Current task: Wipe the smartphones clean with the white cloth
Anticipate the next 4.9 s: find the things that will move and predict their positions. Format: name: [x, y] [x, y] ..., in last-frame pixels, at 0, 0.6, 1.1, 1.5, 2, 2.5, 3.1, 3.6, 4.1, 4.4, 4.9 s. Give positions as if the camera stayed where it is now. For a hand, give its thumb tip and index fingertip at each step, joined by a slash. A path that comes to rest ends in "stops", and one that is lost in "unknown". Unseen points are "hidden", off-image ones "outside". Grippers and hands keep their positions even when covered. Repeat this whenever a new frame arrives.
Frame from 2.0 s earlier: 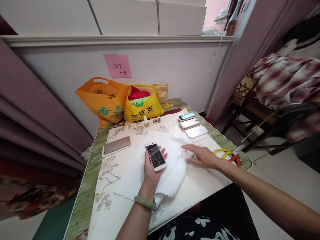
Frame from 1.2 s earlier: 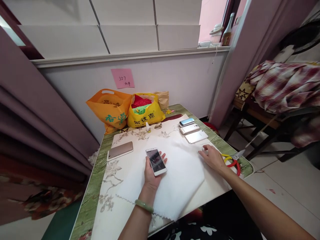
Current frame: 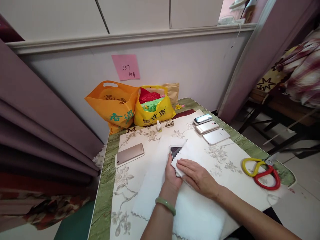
white smartphone with black screen: [175, 156] [177, 161] [174, 163] [175, 159] [176, 161] [174, 163] [175, 159] [176, 159] [175, 163] stops
right hand: [185, 176]/[177, 164] [178, 169]/[178, 150] [173, 167]/[171, 150] [180, 190]/[178, 164] [179, 165]/[178, 149] [176, 168]/[171, 153] [189, 179]/[178, 174] [184, 173]/[178, 173] [175, 155]/[173, 155] [183, 143]/[182, 145] [180, 145]/[179, 146]

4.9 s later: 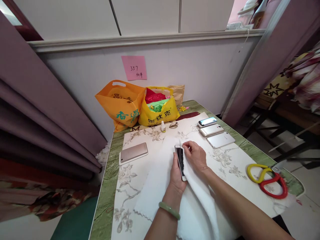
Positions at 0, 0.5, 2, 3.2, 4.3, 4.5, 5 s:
right hand: [184, 146]/[184, 147] [184, 146]/[183, 147] [182, 147]/[181, 149] [184, 150]/[184, 151] [190, 153]/[190, 155] [189, 152]/[189, 154] [186, 154]/[186, 157]

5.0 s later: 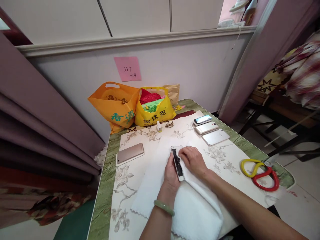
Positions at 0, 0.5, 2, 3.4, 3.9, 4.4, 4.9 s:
white smartphone with black screen: [178, 163] [177, 164] [176, 157] [187, 168] [187, 171] [185, 176] [186, 176]
left hand: [173, 153]/[180, 151] [175, 153]/[180, 150] [176, 154]/[179, 151] [181, 157]/[185, 160] [183, 159]/[184, 163] stops
right hand: [180, 153]/[181, 156] [179, 152]/[178, 154] [179, 147]/[178, 149] [189, 150]/[188, 147] [186, 152]/[186, 152] [180, 151]/[180, 151] [181, 150]/[181, 151]

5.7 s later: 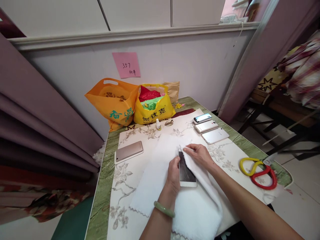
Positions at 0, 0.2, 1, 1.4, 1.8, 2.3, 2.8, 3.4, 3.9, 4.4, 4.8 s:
white smartphone with black screen: [186, 169] [184, 165] [178, 162] [174, 160] [172, 160] [168, 159] stops
left hand: [181, 157]/[182, 163] [177, 155]/[181, 157] [172, 154]/[176, 154] [166, 155]/[171, 154] [165, 154]/[170, 151] [156, 155]/[166, 150] stops
right hand: [185, 149]/[184, 151] [190, 150]/[190, 155] [181, 144]/[182, 150] [185, 164]/[191, 170] [181, 155]/[180, 153] [182, 167]/[181, 169] [182, 164]/[182, 167] [180, 165]/[180, 167] [183, 164]/[182, 167] [182, 164]/[181, 167] [177, 164]/[177, 167]

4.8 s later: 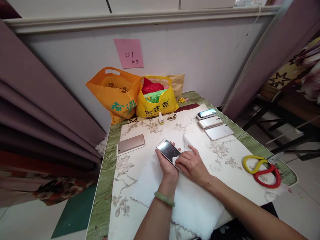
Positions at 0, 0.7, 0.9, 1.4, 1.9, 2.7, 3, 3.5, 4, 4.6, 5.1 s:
left hand: [156, 150]/[168, 144] [164, 148]/[172, 143] [164, 148]/[171, 144] [164, 148]/[171, 145] [163, 148]/[171, 144] [163, 147]/[171, 143] [162, 147]/[174, 143] [163, 147]/[175, 144] [164, 147]/[175, 143] [164, 147]/[172, 143] [164, 147]/[171, 144]
right hand: [179, 159]/[179, 161] [175, 149]/[174, 151] [171, 148]/[170, 150] [168, 144]/[167, 146] [171, 148]/[170, 149] [172, 140]/[171, 142] [186, 159]/[184, 162] [178, 158]/[177, 160] [179, 156]/[177, 158] [175, 148]/[175, 151] [169, 144]/[168, 146]

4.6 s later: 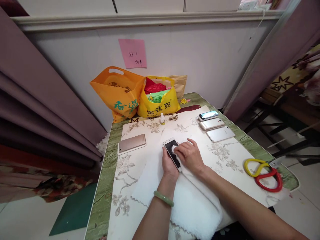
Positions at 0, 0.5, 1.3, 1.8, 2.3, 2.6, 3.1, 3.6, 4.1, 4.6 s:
left hand: [165, 147]/[174, 143] [166, 147]/[173, 145] [165, 147]/[177, 144] [165, 147]/[177, 144] [165, 147]/[177, 144] [165, 147]/[177, 144] [168, 145]/[175, 142] [170, 145]/[182, 144] [174, 146]/[181, 144] [170, 146]/[180, 144]
right hand: [177, 149]/[176, 151] [171, 144]/[170, 146] [183, 162]/[183, 164] [183, 161]/[182, 163] [181, 159]/[181, 162] [187, 152]/[187, 155] [192, 148]/[191, 148] [182, 161]/[179, 160] [183, 156]/[182, 158] [182, 163]/[182, 165]

